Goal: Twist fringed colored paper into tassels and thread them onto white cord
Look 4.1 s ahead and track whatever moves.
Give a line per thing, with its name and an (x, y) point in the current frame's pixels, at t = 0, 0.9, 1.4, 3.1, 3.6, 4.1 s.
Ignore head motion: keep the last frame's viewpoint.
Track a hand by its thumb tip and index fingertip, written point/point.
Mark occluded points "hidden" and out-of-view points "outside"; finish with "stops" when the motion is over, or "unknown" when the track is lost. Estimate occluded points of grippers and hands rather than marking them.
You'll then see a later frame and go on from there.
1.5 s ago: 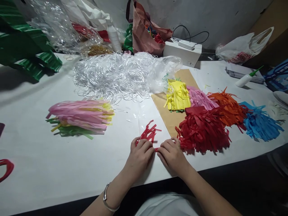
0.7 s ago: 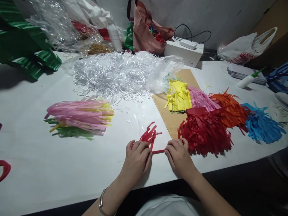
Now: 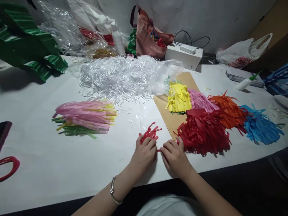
red fringed paper tassel: (159, 150) (172, 210) (164, 204) hidden hidden hidden
left hand: (155, 149)/(156, 152) (168, 195)/(174, 196) (163, 191)/(160, 187) (162, 85)/(160, 83) (163, 76)/(161, 75) (162, 121)/(159, 123)
right hand: (162, 151)/(161, 152) (179, 207)/(161, 197) (169, 193)/(157, 189) unknown

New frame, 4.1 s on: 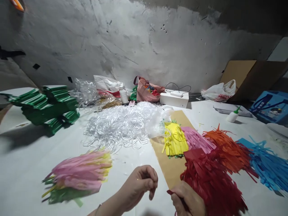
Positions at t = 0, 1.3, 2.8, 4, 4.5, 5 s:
red fringed paper tassel: hidden outside outside (95, 181) stops
stack of red fringed paper: (211, 180) (211, 180) (211, 180) (211, 180) (211, 180) (202, 181)
left hand: (154, 182)/(154, 180) outside outside unknown

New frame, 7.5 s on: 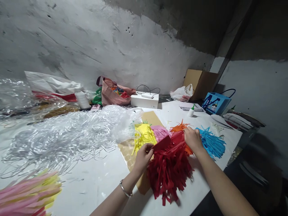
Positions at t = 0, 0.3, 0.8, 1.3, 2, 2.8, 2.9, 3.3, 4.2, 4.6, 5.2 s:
red fringed paper tassel: (180, 141) (190, 143) (209, 141) (167, 201) (100, 206) outside outside outside outside stops
stack of red fringed paper: (169, 167) (163, 163) (166, 158) (159, 160) stops
left hand: (154, 149)/(155, 148) (149, 144)/(148, 143) (163, 147)/(159, 136) (166, 192)/(165, 162) outside/(82, 208) outside outside outside outside stops
right hand: (185, 132)/(184, 133) (205, 131)/(203, 132) (220, 135)/(216, 133) (167, 202)/(156, 193) (127, 194)/(120, 189) outside outside outside (128, 210)/(122, 213) (131, 197)/(122, 198) (125, 196)/(118, 200)

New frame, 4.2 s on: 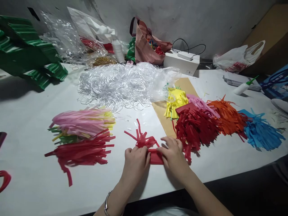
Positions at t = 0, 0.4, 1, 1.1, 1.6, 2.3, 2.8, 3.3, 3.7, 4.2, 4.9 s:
left hand: (148, 152)/(147, 156) (147, 152)/(148, 157) (147, 152)/(148, 157) (147, 152)/(148, 157) (147, 152)/(148, 158) (156, 162)/(159, 162) (148, 159)/(149, 163) (147, 151)/(147, 158) (148, 154)/(150, 153) (151, 163)/(152, 167) (146, 159)/(148, 162)
right hand: (162, 150)/(157, 150) (164, 143)/(157, 141) (159, 141)/(153, 141) (161, 138)/(155, 134) (162, 164)/(158, 158) (167, 164)/(161, 159) (169, 158)/(167, 162) (170, 150)/(169, 152) (160, 158)/(159, 161) (166, 160)/(164, 162) (169, 151)/(168, 154)

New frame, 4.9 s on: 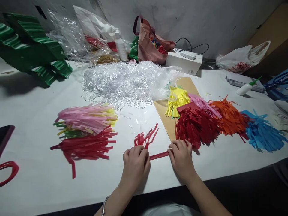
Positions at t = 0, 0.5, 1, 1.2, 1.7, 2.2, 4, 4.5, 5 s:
red fringed paper tassel: (159, 155) (155, 157) (154, 157) (156, 157) (159, 156) (157, 155) (170, 135) (173, 132) (176, 129)
left hand: (146, 156)/(149, 158) (150, 158)/(153, 161) (150, 156)/(152, 159) (148, 156)/(150, 160) (147, 154)/(149, 157) (153, 154)/(154, 159) (162, 100)/(165, 100) (162, 90)/(160, 88) (169, 94)/(170, 96)
right hand: (169, 149)/(168, 151) (157, 158)/(158, 160) (157, 156)/(157, 160) (166, 155)/(163, 158) (170, 152)/(168, 156) (161, 155)/(159, 157) (170, 136)/(166, 140) (167, 122)/(167, 121) (178, 129)/(171, 126)

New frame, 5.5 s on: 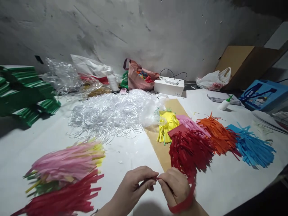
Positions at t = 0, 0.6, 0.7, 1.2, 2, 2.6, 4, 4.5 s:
red fringed paper tassel: (180, 195) outside outside outside outside outside (86, 177) hidden
left hand: (155, 180)/(160, 180) (144, 210)/(149, 205) (142, 215)/(147, 211) outside outside outside unknown
right hand: (163, 180)/(158, 184) (154, 208)/outside (152, 211)/outside outside outside outside (202, 177)/(197, 169) (207, 122)/(206, 121)

